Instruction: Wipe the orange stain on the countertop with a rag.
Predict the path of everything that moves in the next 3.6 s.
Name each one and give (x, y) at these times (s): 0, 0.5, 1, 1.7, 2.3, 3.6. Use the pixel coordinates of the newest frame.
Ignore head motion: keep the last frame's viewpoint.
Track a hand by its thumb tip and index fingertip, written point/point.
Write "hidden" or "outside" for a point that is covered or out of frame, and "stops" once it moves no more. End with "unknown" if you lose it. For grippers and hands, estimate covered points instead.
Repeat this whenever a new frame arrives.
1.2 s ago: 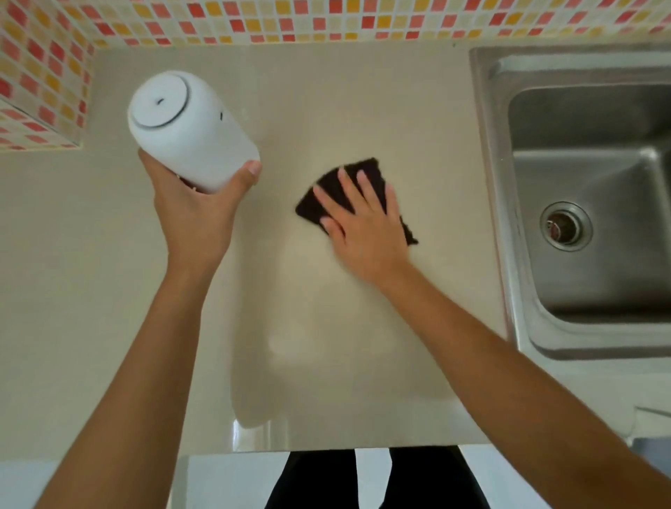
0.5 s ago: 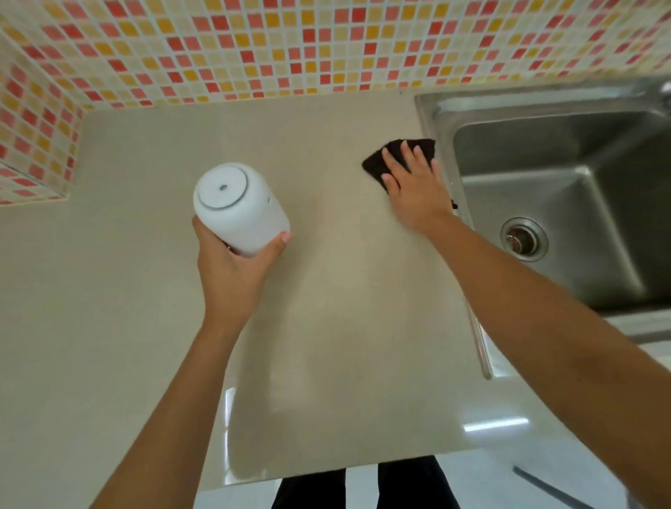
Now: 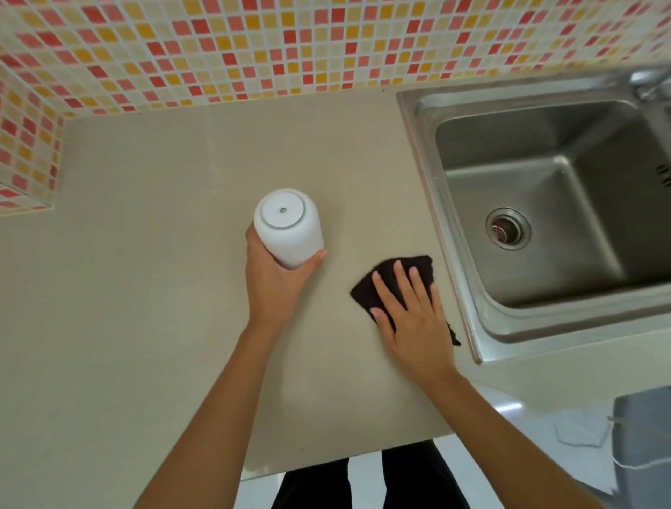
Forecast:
black rag: (398, 291) (392, 206) (419, 251) outside outside outside
left hand: (325, 252)/(265, 211) (329, 281)/(264, 230) (388, 270)/(386, 255) outside outside outside
right hand: (380, 308)/(382, 275) (375, 217)/(377, 191) (419, 251)/(415, 224) outside outside outside

